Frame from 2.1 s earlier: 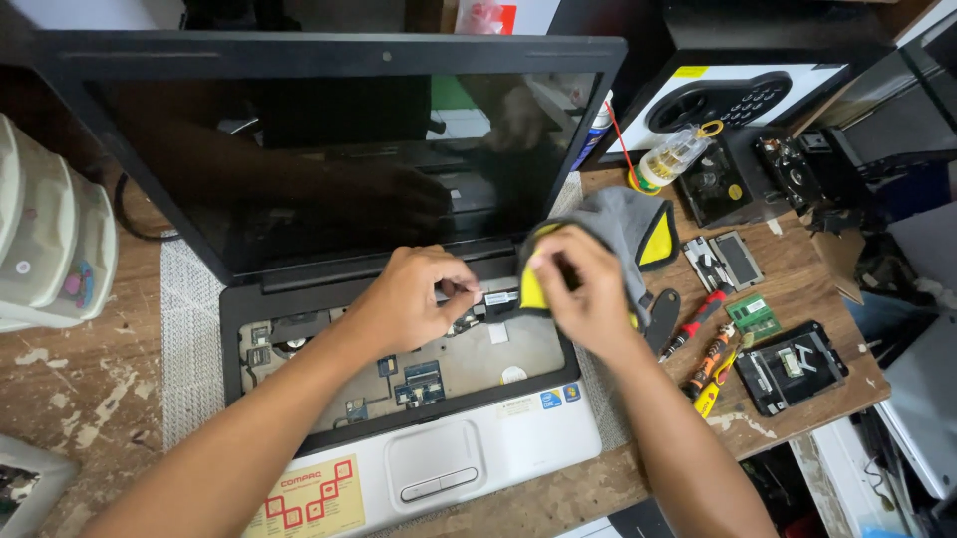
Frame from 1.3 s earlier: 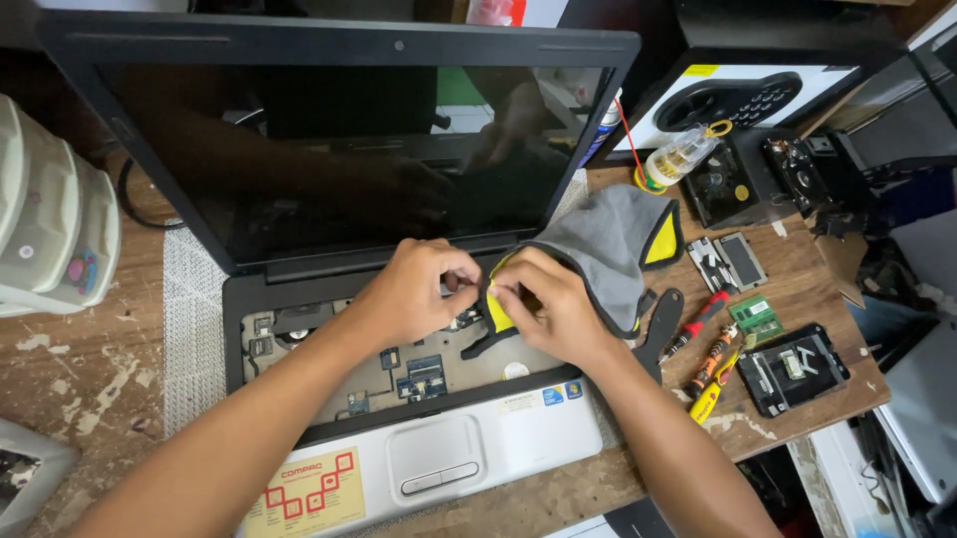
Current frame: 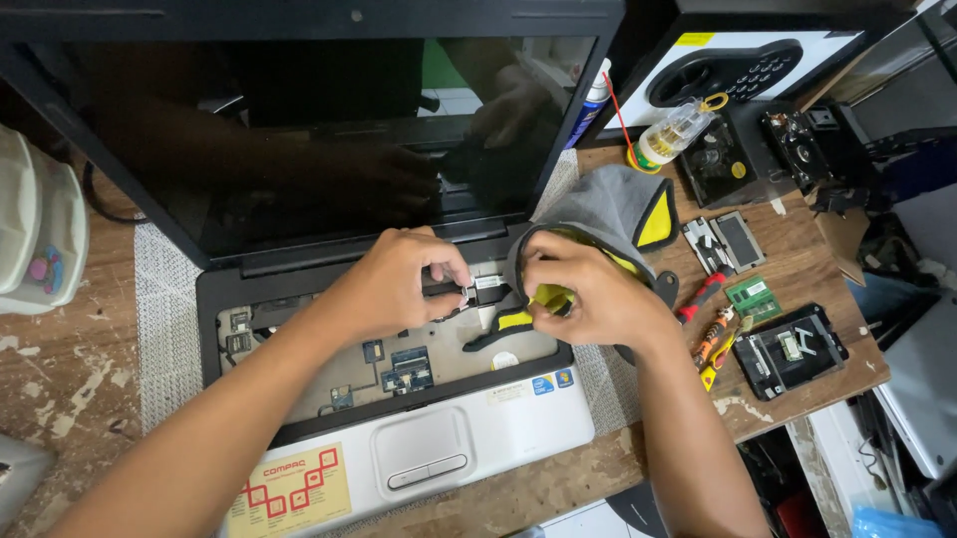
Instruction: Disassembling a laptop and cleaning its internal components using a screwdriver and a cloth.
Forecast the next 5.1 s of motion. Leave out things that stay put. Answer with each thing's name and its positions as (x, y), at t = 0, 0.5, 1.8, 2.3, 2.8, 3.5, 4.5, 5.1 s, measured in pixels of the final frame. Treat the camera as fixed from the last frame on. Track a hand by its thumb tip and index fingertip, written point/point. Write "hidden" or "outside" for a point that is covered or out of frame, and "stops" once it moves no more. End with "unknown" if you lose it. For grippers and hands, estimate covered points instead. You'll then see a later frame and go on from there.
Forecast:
yellow and gray cloth: (598, 227) (600, 229) (586, 235) (595, 224) (589, 234) (591, 234) (620, 234) (607, 242)
black laptop cable with white connector: (461, 291) (461, 291) (458, 275) (466, 277) (462, 273) (461, 272) (439, 271) (449, 290)
left hand: (459, 305)/(465, 289) (456, 305)/(466, 287) (464, 283)/(465, 278) (466, 279)/(471, 274) (464, 278)/(471, 275) (464, 277)/(468, 273) (444, 279)/(457, 266) (432, 307)/(444, 294)
right hand: (536, 306)/(536, 306) (532, 308)/(529, 308) (476, 273)/(478, 277) (495, 270)/(494, 268) (480, 270)/(481, 275) (481, 269)/(479, 272) (548, 249)/(539, 254) (478, 299)/(462, 291)

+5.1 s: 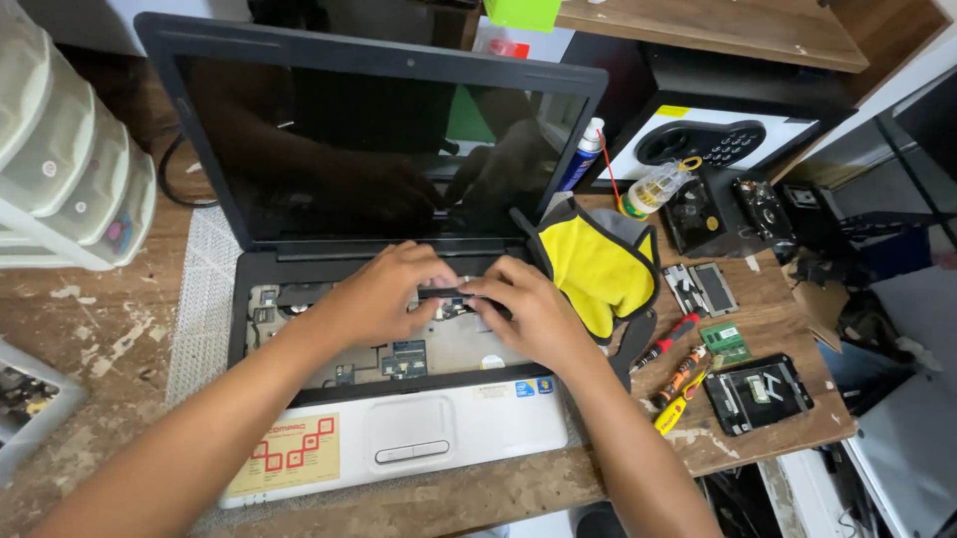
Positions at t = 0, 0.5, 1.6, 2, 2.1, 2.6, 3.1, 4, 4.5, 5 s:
black laptop cable with white connector: (452, 291) (437, 309) (437, 307) (437, 307) (437, 308) (444, 304) (446, 304) (465, 308) stops
left hand: (435, 305)/(447, 295) (425, 306)/(429, 311) (424, 304)/(434, 301) (423, 304)/(432, 301) (424, 304)/(432, 302) (426, 302)/(433, 299) (431, 314)/(435, 301) (458, 311)/(457, 311) (454, 315)/(451, 312) (452, 318)/(453, 315)
right hand: (476, 302)/(462, 293) (456, 317)/(451, 315) (451, 314)/(457, 313) (451, 314)/(460, 311) (453, 314)/(462, 314) (460, 308)/(465, 306) (468, 309)/(466, 308) (482, 312)/(474, 306) (475, 311)/(472, 309) (669, 349)/(686, 355)

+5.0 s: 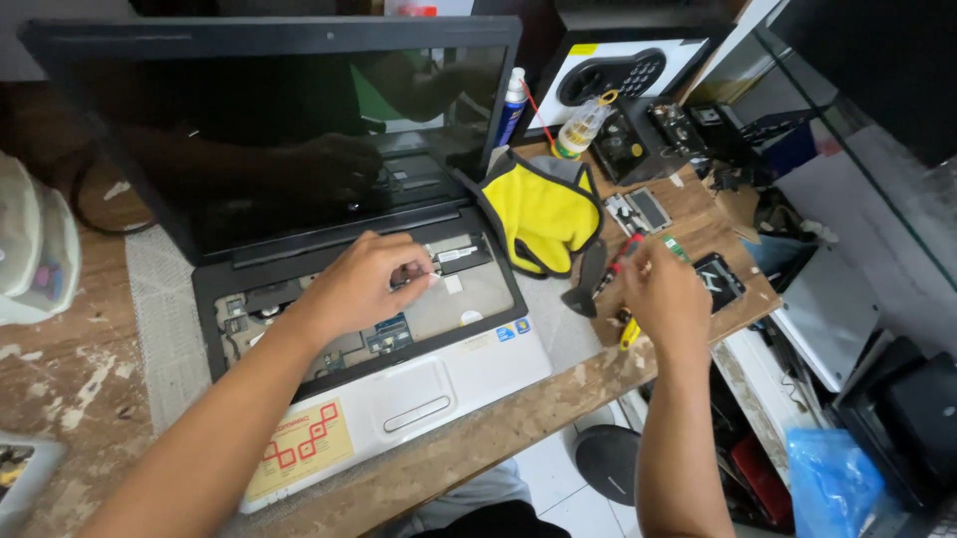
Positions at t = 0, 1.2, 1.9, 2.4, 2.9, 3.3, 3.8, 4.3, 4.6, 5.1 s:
yellow utility knife: (632, 327) hidden (488, 235) (481, 243) (482, 241) (485, 243) (453, 237) (447, 242) (450, 229) (451, 233)
black laptop cable with white connector: (432, 276) (437, 263) (441, 241) (443, 241) (441, 241) (442, 242) (445, 248) stops
left hand: (424, 284)/(424, 281) (437, 270)/(440, 265) (434, 250)/(437, 253) (433, 251)/(437, 250) (432, 249)/(437, 249) (433, 249)/(438, 248) (438, 250)/(442, 248) stops
right hand: (621, 270)/(637, 272) (458, 216)/(479, 240) (471, 236)/(479, 246) (461, 240)/(471, 252) (458, 237)/(469, 251) (462, 240)/(469, 249) (461, 236)/(460, 242) (459, 243)/(455, 252) (465, 230)/(458, 239) (466, 232)/(460, 241)

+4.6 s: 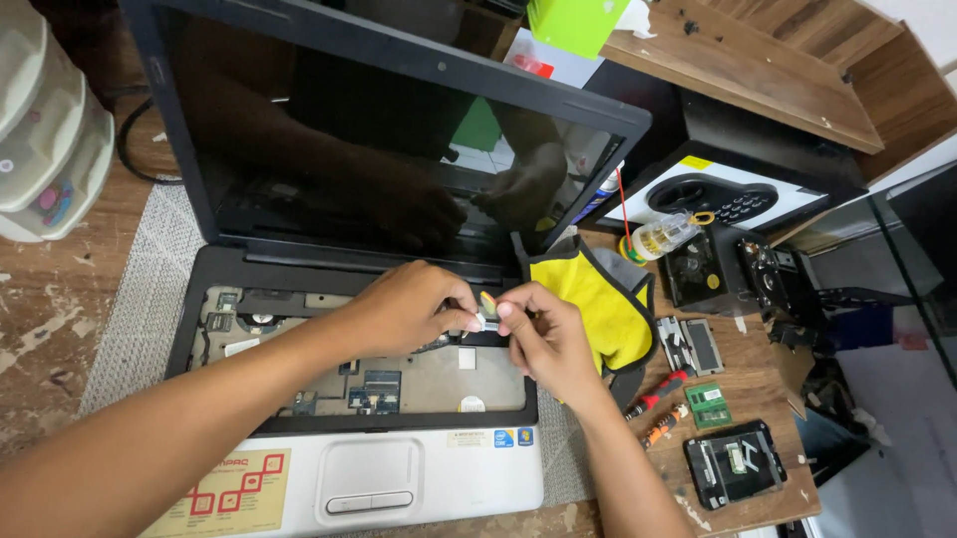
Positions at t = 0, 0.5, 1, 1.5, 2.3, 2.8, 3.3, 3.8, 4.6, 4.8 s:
yellow utility knife: (490, 305) (490, 308) (485, 316) (493, 307) hidden hidden (491, 310) (492, 343) (501, 327) (535, 350)
black laptop cable with white connector: (480, 320) (478, 320) (479, 322) (478, 315) (477, 320) (476, 320) (478, 330) (476, 341) (478, 324) (476, 325)
left hand: (473, 324)/(476, 323) (471, 323)/(473, 322) (471, 323)/(472, 322) (471, 320)/(471, 319) (469, 319)/(473, 316) (469, 321)/(474, 317) (473, 337)/(476, 331) (469, 348)/(473, 345) (473, 330)/(476, 331) (472, 326)/(479, 329)
right hand: (505, 307)/(495, 313) (505, 310)/(495, 316) (500, 315)/(492, 321) (508, 310)/(499, 316) (494, 318)/(492, 323) (491, 318)/(491, 324) (504, 315)/(499, 319) (503, 334)/(480, 332) (502, 338)/(489, 320) (490, 345)/(477, 336)

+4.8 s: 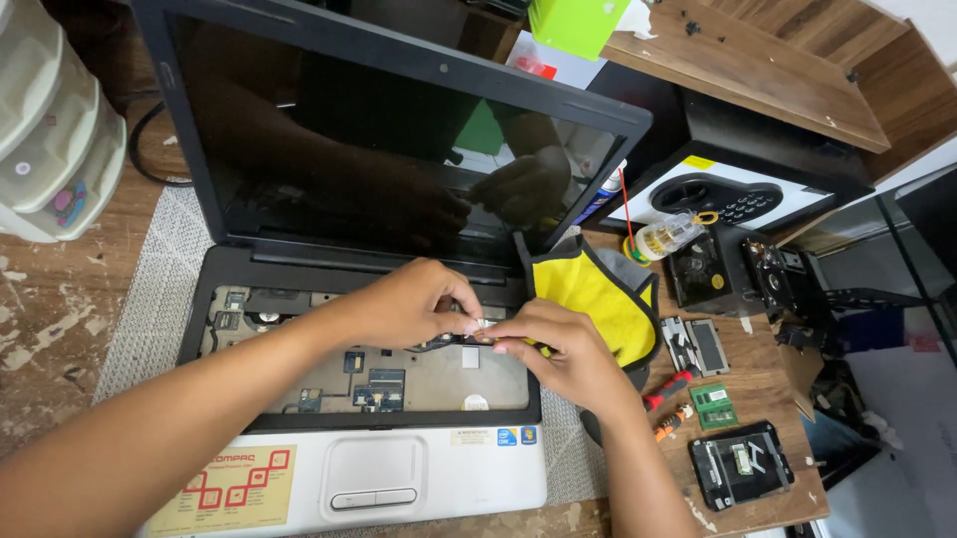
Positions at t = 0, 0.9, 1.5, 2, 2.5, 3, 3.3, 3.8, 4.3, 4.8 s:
yellow utility knife: (538, 348) (537, 351) (469, 340) (541, 373) (527, 375) (528, 380) (521, 376) (539, 348) (501, 311) (495, 314)
right hand: (494, 343)/(481, 335) (492, 344)/(483, 346) (480, 346)/(470, 350) (507, 324)/(497, 316) (497, 331)/(488, 325) (497, 335)/(487, 326) (494, 326)/(487, 317) (491, 334)/(485, 321) (500, 325)/(497, 307) (496, 322)/(485, 308)

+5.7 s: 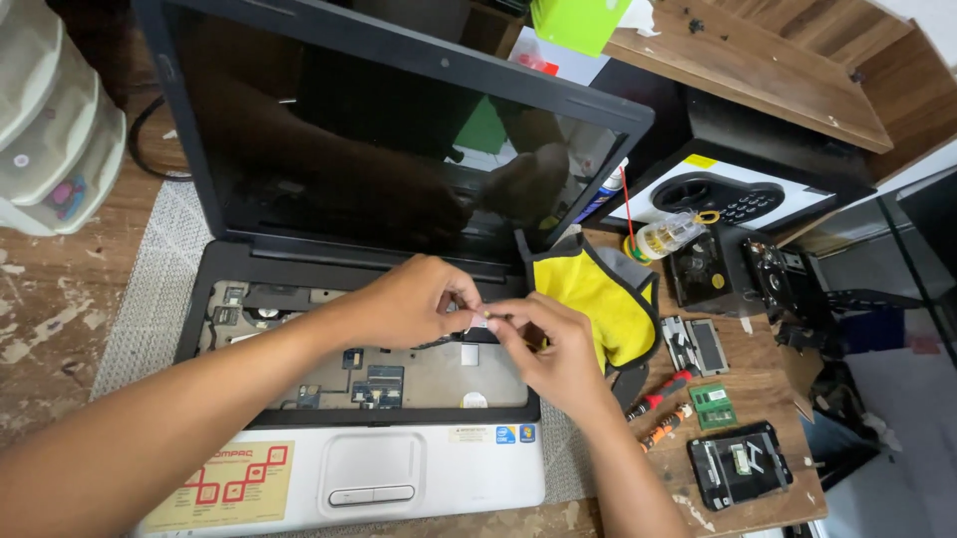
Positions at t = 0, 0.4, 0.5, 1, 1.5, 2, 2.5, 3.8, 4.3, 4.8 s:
yellow utility knife: (493, 314) (501, 302) (496, 304) (488, 326) (488, 320) (498, 321) (547, 339) (522, 363) (520, 362) (527, 383)
left hand: (471, 320)/(478, 320) (471, 323)/(476, 324) (469, 329)/(474, 327) (472, 336)/(470, 336) (474, 340)/(464, 341) (474, 319)/(474, 326) stops
right hand: (495, 320)/(485, 307) (507, 310)/(498, 297) (511, 305)/(494, 294) (505, 321)/(484, 319) (501, 320)/(482, 317) (506, 328)/(494, 320) (500, 332)/(493, 328) (502, 317)/(487, 311) (500, 314)/(486, 307) (502, 324)/(485, 316)

